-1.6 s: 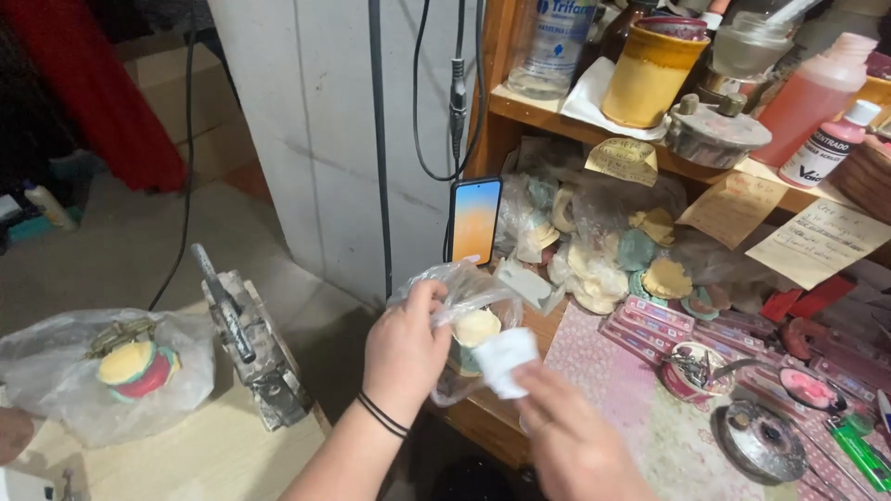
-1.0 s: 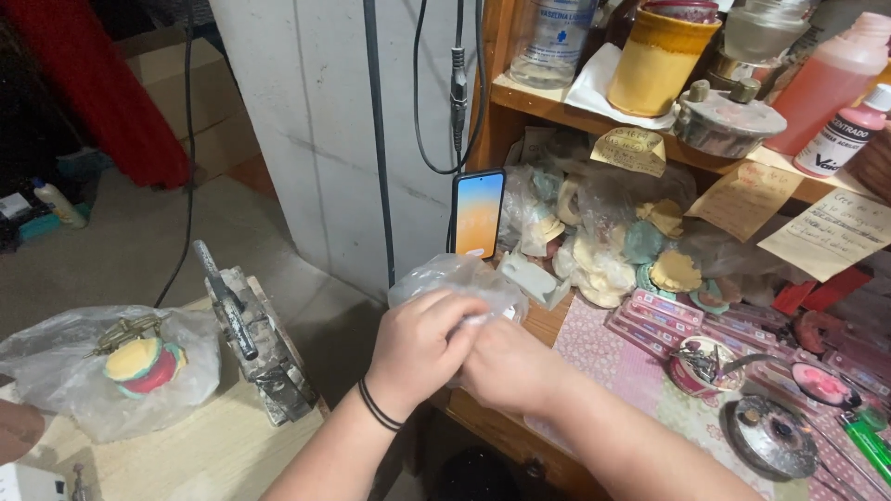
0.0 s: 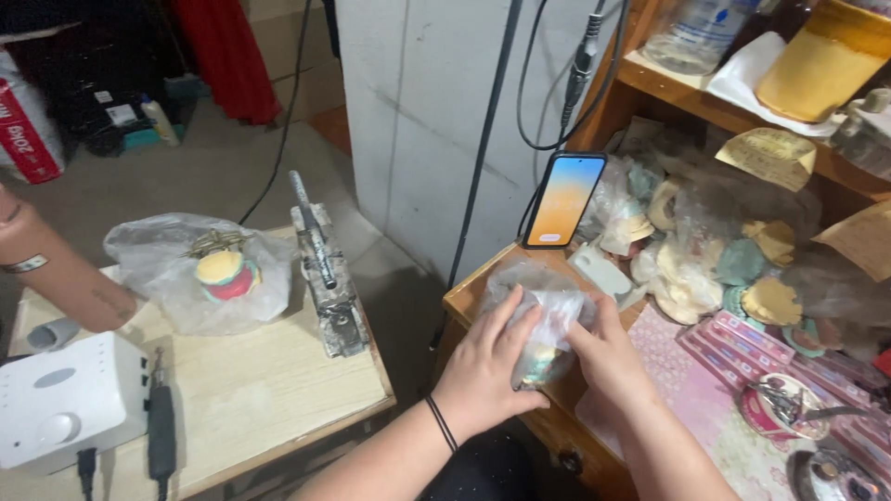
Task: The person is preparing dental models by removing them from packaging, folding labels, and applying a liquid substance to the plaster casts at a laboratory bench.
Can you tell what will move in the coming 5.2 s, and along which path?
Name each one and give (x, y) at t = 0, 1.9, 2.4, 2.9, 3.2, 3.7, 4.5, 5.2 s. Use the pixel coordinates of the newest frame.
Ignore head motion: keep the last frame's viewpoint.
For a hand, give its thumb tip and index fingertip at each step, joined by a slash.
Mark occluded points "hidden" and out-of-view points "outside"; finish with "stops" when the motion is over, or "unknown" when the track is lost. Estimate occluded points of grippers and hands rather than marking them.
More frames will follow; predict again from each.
clear plastic bag with dental casts: (537, 320) (95, 493) (205, 305) (214, 309) (222, 317) stops
white paper slip: (554, 309) (4, 499) (174, 287) (205, 302) (208, 310) stops
dental model on metal articulator: (223, 267) (249, 383) (447, 434) (620, 345) (626, 345) (668, 366) (615, 355) (676, 358)
large clear plastic bag: (195, 276) (182, 392) (293, 435) (545, 357) (570, 370) (576, 383) (587, 406) (558, 397)
left hand: (546, 406)/(536, 308) outside (233, 345)/(159, 309) (269, 358)/(208, 317) (541, 378)/(490, 319) (508, 347)/(501, 350) (547, 399)/(563, 374) (476, 366)/(483, 367)
right hand: (558, 317)/(572, 299) (247, 424)/(251, 368) outside/(462, 417) (600, 390)/(640, 333) (614, 382)/(648, 339) (730, 367)/(719, 351) (605, 404)/(654, 343) (732, 385)/(719, 346)

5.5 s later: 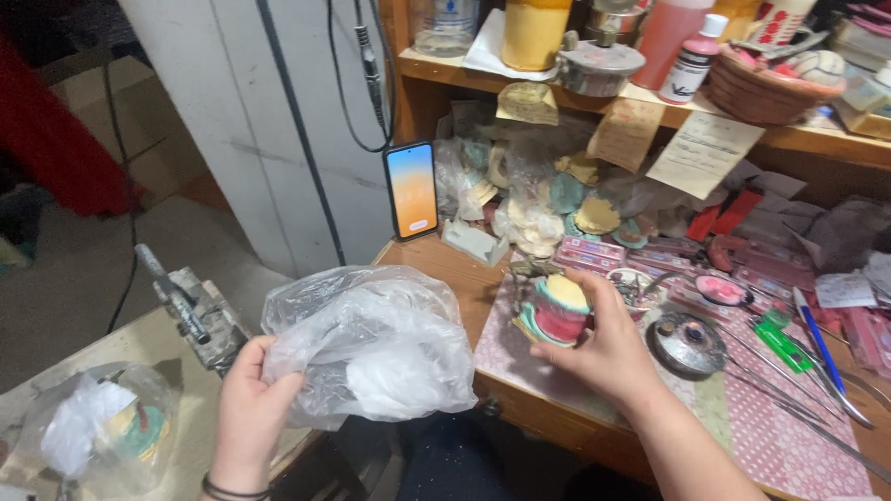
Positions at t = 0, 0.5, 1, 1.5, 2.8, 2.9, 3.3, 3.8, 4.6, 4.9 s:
large clear plastic bag: (369, 345) (283, 395) (247, 460) (217, 475) (325, 455) (312, 444) (304, 458) (426, 396) hidden hidden
folded white paper note: hidden hidden hidden hidden (340, 413) (390, 370) outside (495, 442) (691, 368) (699, 348)
left hand: (306, 374)/(299, 352) (275, 474)/(255, 407) (239, 486)/(150, 476) (209, 494)/(197, 456) (264, 458)/(259, 429) (239, 469)/(229, 446) (209, 456)/(228, 425) (478, 416)/(507, 399) (650, 148)/(636, 115) (672, 151)/(667, 120)
right hand: (533, 350)/(566, 275) (396, 500)/(399, 386) (291, 446)/(283, 416) (212, 465)/(205, 466) (338, 424)/(350, 410) (387, 378)/(392, 351) (392, 499)/(389, 490) (480, 435)/(484, 437) (715, 384)/(690, 371) (733, 383)/(699, 364)

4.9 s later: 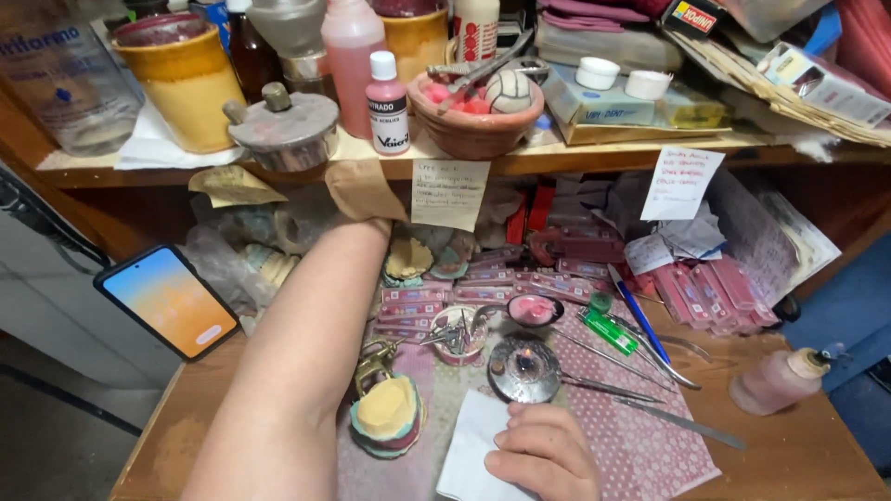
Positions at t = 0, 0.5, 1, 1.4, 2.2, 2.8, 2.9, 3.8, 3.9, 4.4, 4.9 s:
folded white paper note: (480, 448) (440, 492) outside outside outside outside outside outside outside outside outside
left hand: (431, 188)/(420, 151) (401, 488)/(408, 411) outside outside outside outside outside unknown
right hand: (511, 496)/(489, 461) outside outside outside outside outside outside outside outside outside outside

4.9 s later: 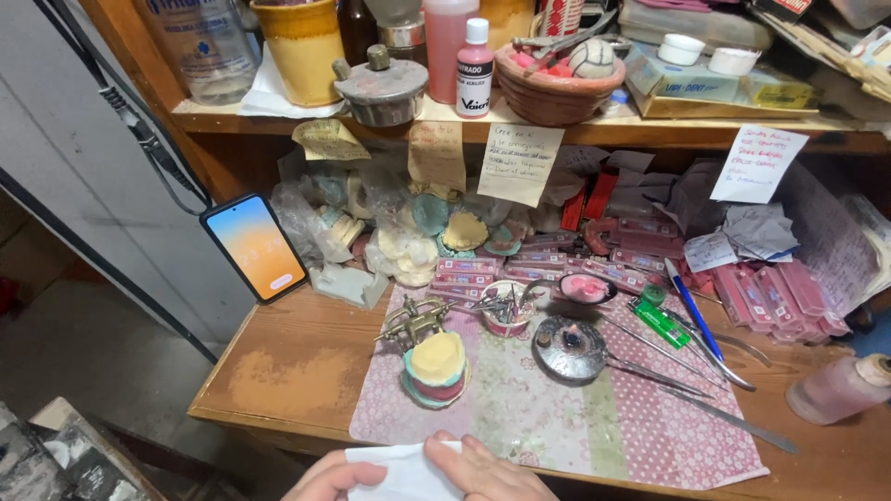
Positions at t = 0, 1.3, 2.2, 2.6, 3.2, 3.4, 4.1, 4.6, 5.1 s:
dental model on metal articulator: (430, 358) (430, 358) (447, 408) (450, 411) (449, 417) (447, 418) (447, 415) (459, 427) (459, 424)
folded white paper note: (404, 473) (530, 261) stops
left hand: (375, 493)/(388, 473) (485, 272)/(493, 248) (442, 462)/(435, 355) (442, 471)/(436, 357) (437, 465)/(433, 362) (453, 458)/(430, 366) (452, 442)/(431, 393) (455, 447)/(425, 393) (463, 474)/(430, 365)
right hand: (461, 495)/(434, 440) (560, 435)/(561, 436) (469, 461)/(487, 363) (475, 460)/(491, 373) (476, 463)/(495, 373) (477, 463)/(492, 379) (483, 461)/(497, 401) (488, 480)/(529, 413) (486, 463)/(513, 401)

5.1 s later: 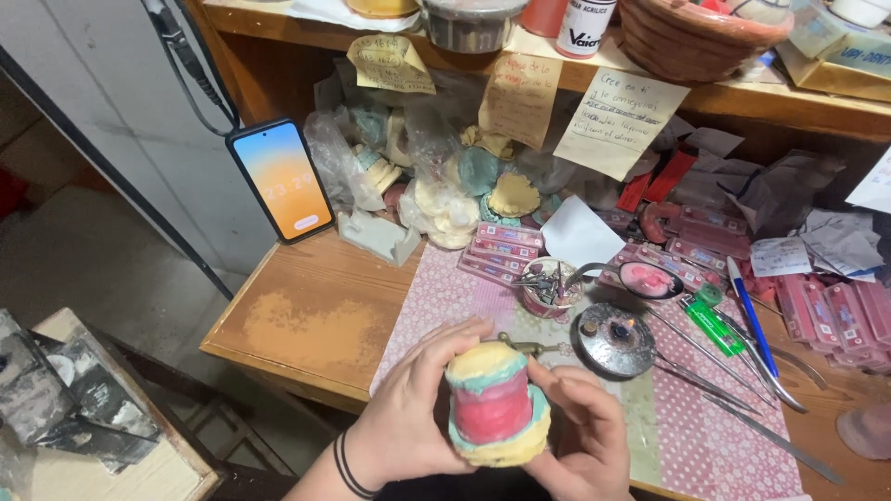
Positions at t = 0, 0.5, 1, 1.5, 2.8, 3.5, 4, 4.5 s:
dental model on metal articulator: (497, 404) (488, 372) (497, 378) (490, 357) (507, 329) (506, 342) (512, 366) (482, 367)
small plastic bottle with nozzle: (866, 431) (866, 431) (866, 431) (866, 431) (866, 431) (866, 431) (694, 421) (531, 354)
left hand: (500, 459)/(479, 339) (522, 438)/(463, 326) (509, 394)/(498, 324) (459, 294)/(475, 292) (462, 279)/(485, 275) (492, 294)/(507, 291) (501, 269)/(532, 309) (497, 272)/(515, 317)
right hand: (520, 448)/(561, 389) (511, 431)/(533, 383) (510, 436)/(532, 386) (532, 440)/(556, 389) (692, 496)/outside outside (689, 444)/(757, 410) (522, 392)/(550, 330)

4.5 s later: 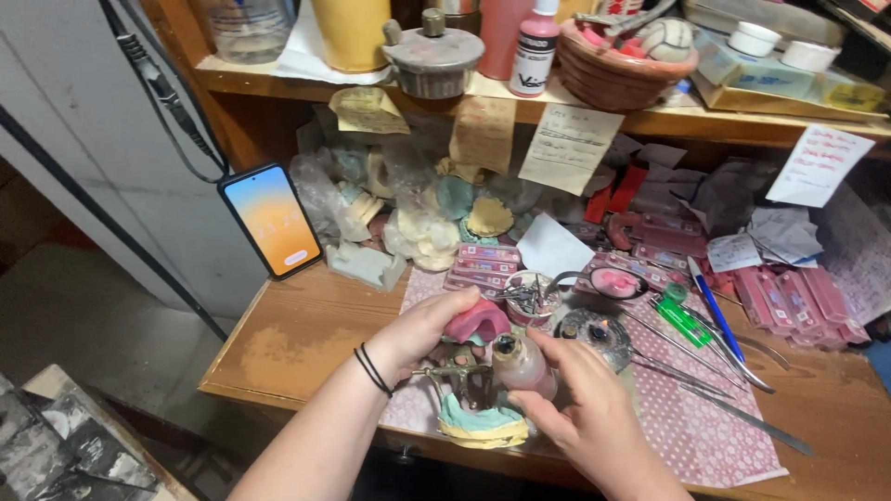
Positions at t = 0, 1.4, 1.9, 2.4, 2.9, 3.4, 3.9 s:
small plastic bottle with nozzle: (519, 365) (547, 376) (547, 376) (545, 379) (529, 358) (546, 366) (529, 367)
left hand: (479, 287)/(500, 328) (454, 269)/(461, 275) (458, 272)/(478, 286) (460, 274)/(478, 286) (459, 274)/(470, 284) (459, 276)/(491, 302) (459, 275)/(489, 310)
right hand: (512, 395)/(532, 336) (536, 394)/(556, 355) (537, 394)/(557, 356) (538, 397)/(554, 356) (523, 377)/(540, 336) (542, 386)/(558, 347) (526, 387)/(538, 347)

